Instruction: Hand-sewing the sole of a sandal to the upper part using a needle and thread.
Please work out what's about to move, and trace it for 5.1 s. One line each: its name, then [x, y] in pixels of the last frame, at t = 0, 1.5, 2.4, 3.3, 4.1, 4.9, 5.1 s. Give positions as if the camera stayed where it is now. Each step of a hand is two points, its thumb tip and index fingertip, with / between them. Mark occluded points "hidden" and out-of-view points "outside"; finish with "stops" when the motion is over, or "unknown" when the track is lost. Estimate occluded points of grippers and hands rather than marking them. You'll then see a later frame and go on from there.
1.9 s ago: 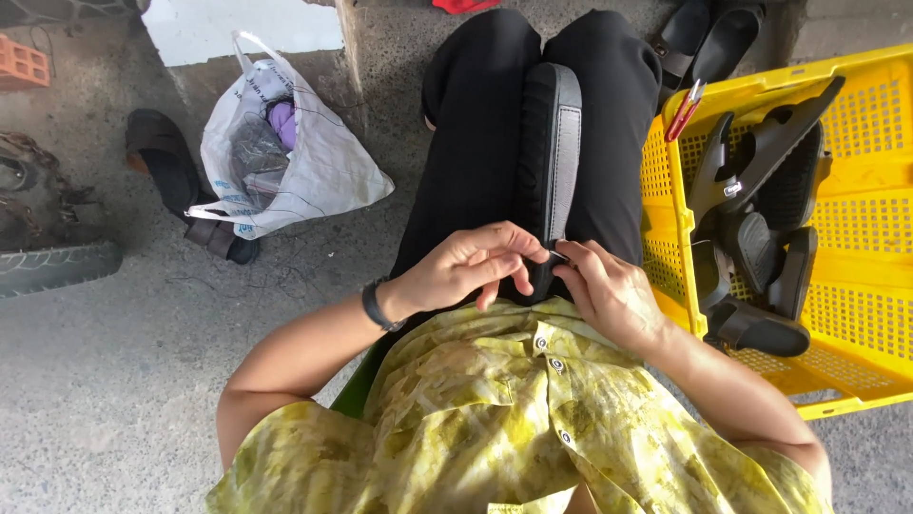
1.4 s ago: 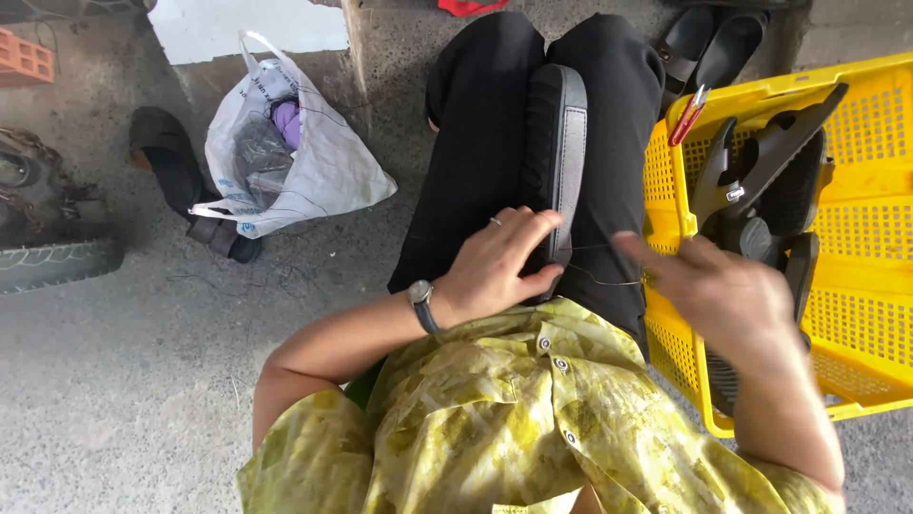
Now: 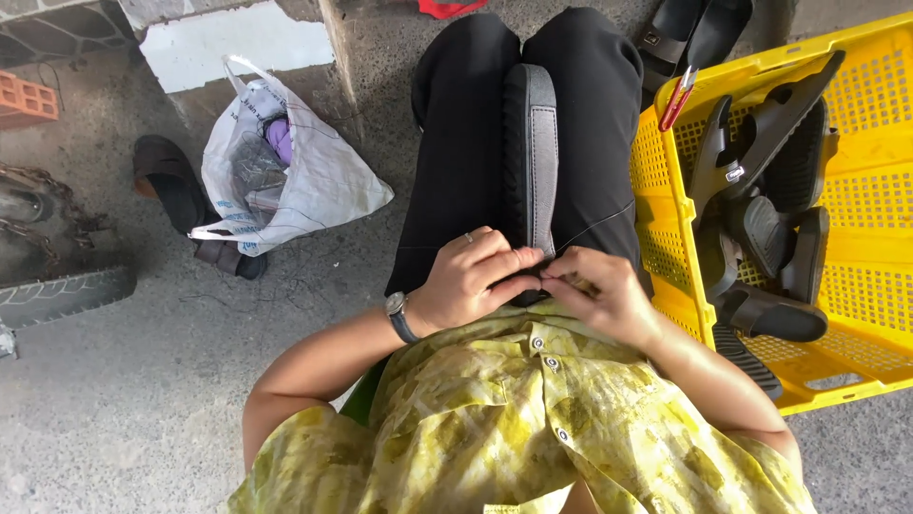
wooden-handled sewing awl: [573, 283] [599, 269] hidden [563, 269] [558, 249] [543, 243] [541, 246]
thin black thread: [592, 228] [544, 269] [512, 254] [499, 201] hidden hidden hidden
left hand: [544, 280]/[542, 254] [543, 283]/[528, 275] [503, 269]/[474, 269] [452, 73]/[476, 124] [532, 273]/[518, 179] [530, 282]/[517, 199] [533, 283]/[518, 201]
right hand: [548, 286]/[548, 279] [557, 270]/[556, 243] outside [548, 251]/[544, 228] [581, 258]/[548, 237] [545, 265]/[540, 243] [545, 268]/[542, 241]

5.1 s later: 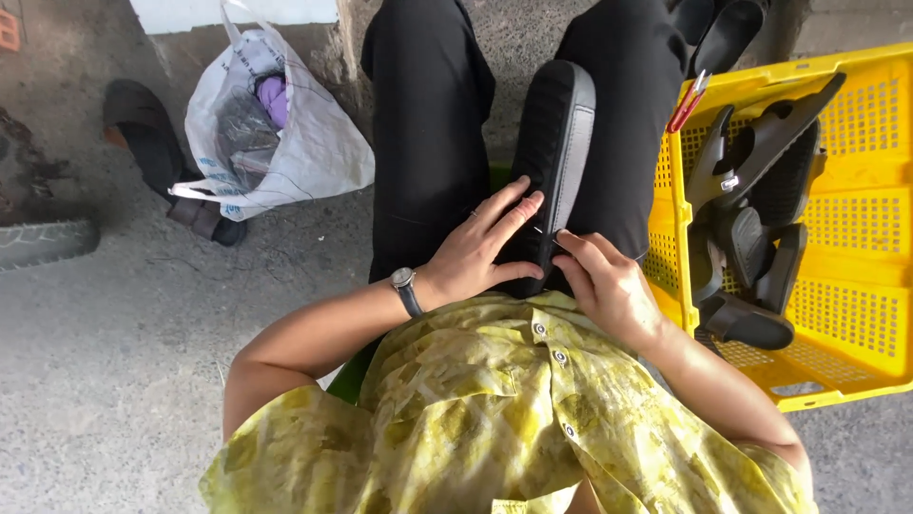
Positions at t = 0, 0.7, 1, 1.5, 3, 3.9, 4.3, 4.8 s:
wooden-handled sewing awl: [558, 241] [553, 243] [557, 245] [560, 248] [581, 251] [604, 275] [595, 255] [577, 246]
thin black thread: hidden [529, 242] [506, 230] [549, 245] [569, 258] [519, 223] [521, 238] hidden
left hand: [544, 277]/[541, 193] [531, 273]/[508, 270] [466, 208]/[459, 178] [518, 243]/[538, 244] [559, 268]/[545, 269] [476, 182]/[517, 175] [519, 258]/[492, 213] [542, 264]/[539, 170]
right hand: [559, 264]/[559, 236] [560, 260]/[557, 240] [565, 263]/[561, 241] [567, 264]/[562, 241] [597, 261]/[593, 259] [578, 281]/[571, 264] [563, 257]/[557, 246] [585, 258]/[561, 226]

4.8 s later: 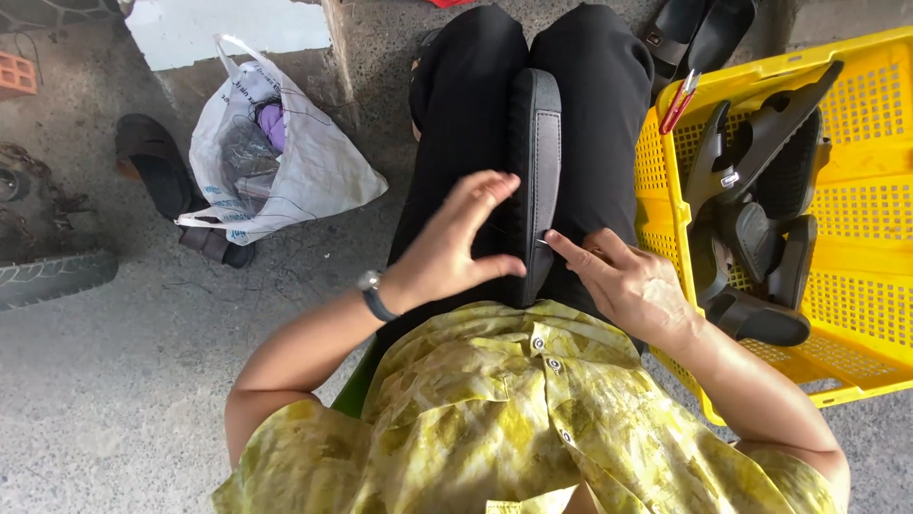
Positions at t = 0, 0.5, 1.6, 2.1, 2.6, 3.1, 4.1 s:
wooden-handled sewing awl: [568, 251] [566, 252] [558, 248] [561, 252] [547, 245] [549, 241] [566, 247]
thin black thread: hidden hidden [523, 241] [521, 241] [522, 234] [526, 235] [436, 234]
left hand: [534, 271]/[522, 180] [532, 278]/[523, 186] [529, 289]/[501, 282] [540, 271]/[525, 226] [542, 271]/[524, 224] [517, 277]/[518, 237] [551, 267]/[540, 262]
right hand: [577, 263]/[550, 233] [588, 259]/[550, 234] [560, 263]/[559, 235] [578, 263]/[555, 236] [550, 257]/[545, 238] [552, 261]/[550, 234] [585, 263]/[572, 251]

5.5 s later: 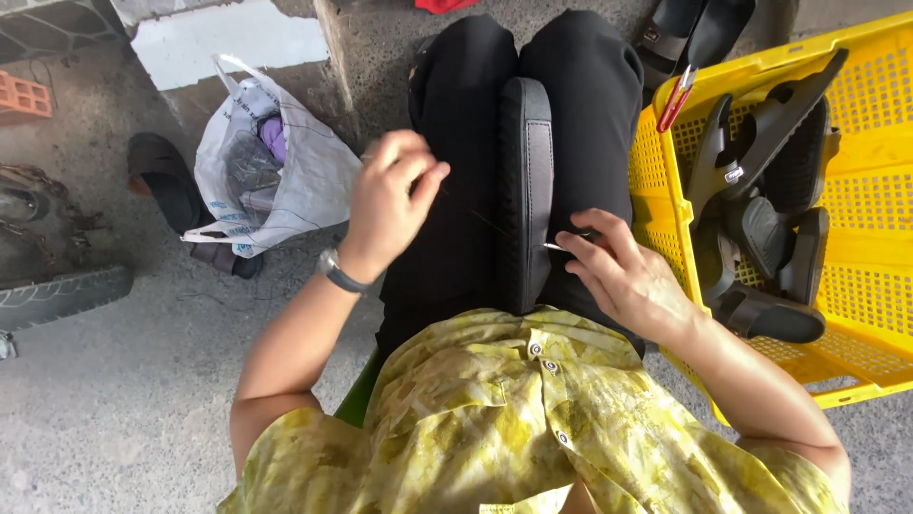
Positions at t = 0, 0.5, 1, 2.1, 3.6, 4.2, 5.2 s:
black sandal with brown stitched strap: [525, 193] [515, 192] [512, 194] [523, 181] [389, 154] [461, 157] [514, 199]
wooden-handled sewing awl: [568, 247] [544, 247] [552, 262] [577, 191] [568, 229] [541, 256] [575, 226]
left hand: [448, 169]/[432, 177] [513, 276]/[488, 199] [499, 245]/[488, 196] [506, 225]/[491, 165] [435, 223]/[407, 111] [442, 195]/[427, 86] [501, 252]/[482, 125]
right hand: [574, 260]/[561, 233] [554, 255]/[531, 228] [525, 275]/[532, 232] [546, 204]/[542, 200] [522, 244]/[522, 202] [492, 270]/[491, 246] [525, 255]/[543, 222]

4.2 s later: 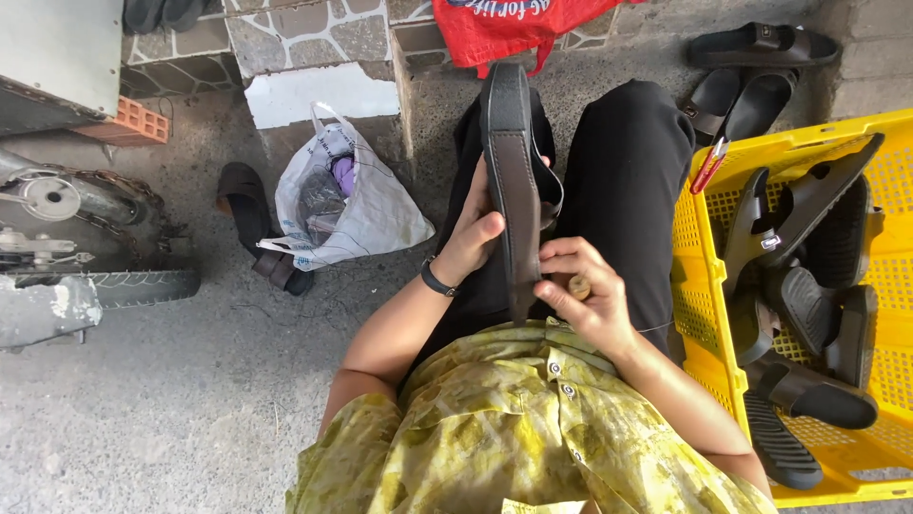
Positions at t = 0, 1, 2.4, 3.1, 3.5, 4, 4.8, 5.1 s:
black sandal with brown stitched strap: [516, 188] [558, 230] [567, 225] [566, 228] [568, 226] [572, 225] [570, 223] [573, 230]
wooden-handled sewing awl: [579, 283] [613, 259] [587, 281] [588, 282] [571, 272] [578, 273] stops
left hand: [497, 218]/[494, 129] [543, 276]/[537, 165] [562, 295]/[550, 208] [558, 295]/[556, 211] [562, 300]/[563, 215] [551, 300]/[540, 278] [568, 300]/[564, 211] [541, 299]/[541, 296]
right hand: [533, 291]/[534, 269] [564, 281]/[583, 253] [596, 296]/[574, 262] [614, 295]/[577, 265] [568, 281]/[565, 260] [580, 292]/[583, 266] [581, 285]/[573, 263] [583, 295]/[578, 267]

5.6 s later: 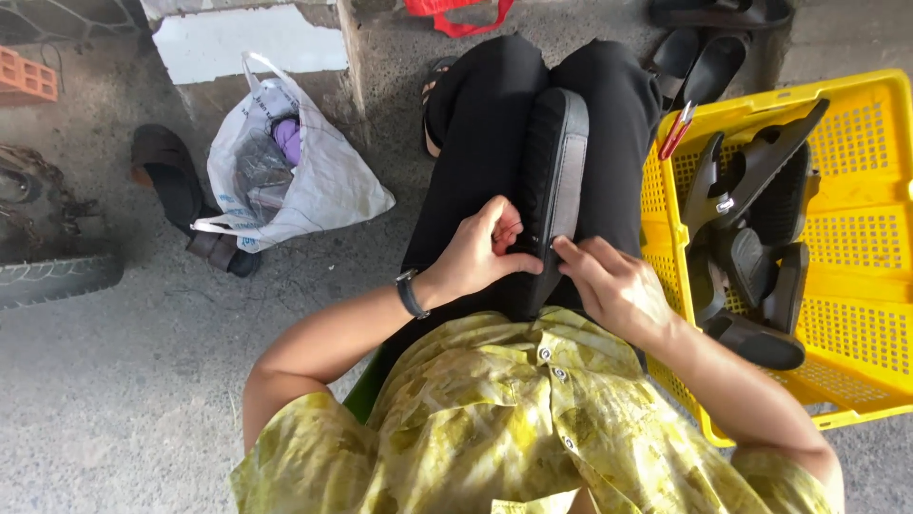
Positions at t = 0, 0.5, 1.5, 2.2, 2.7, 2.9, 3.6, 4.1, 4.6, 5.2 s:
wooden-handled sewing awl: [559, 250] [568, 253] [589, 249] [601, 267] [608, 279] [608, 269] [574, 251] [574, 251] [547, 242] [562, 245]
thin black thread: [528, 238] [549, 245] [590, 287] [603, 249] [543, 248] [528, 252] hidden hidden hidden [538, 235]
left hand: [542, 269]/[516, 233] [516, 240]/[536, 243] [567, 270]/[565, 252] [542, 276]/[543, 255] [493, 194]/[531, 216] [534, 262]/[517, 237] [542, 269]/[538, 177] [541, 269]/[538, 180] [536, 269]/[532, 180] [526, 253]/[536, 243]
right hand: [563, 263]/[554, 240] [562, 261]/[564, 235] [600, 268]/[593, 252] [784, 247]/[778, 253] [578, 281]/[571, 270] [573, 279]/[571, 268] [587, 265]/[564, 233] [599, 260]/[564, 233] [549, 254]/[543, 228] [562, 257]/[562, 235]

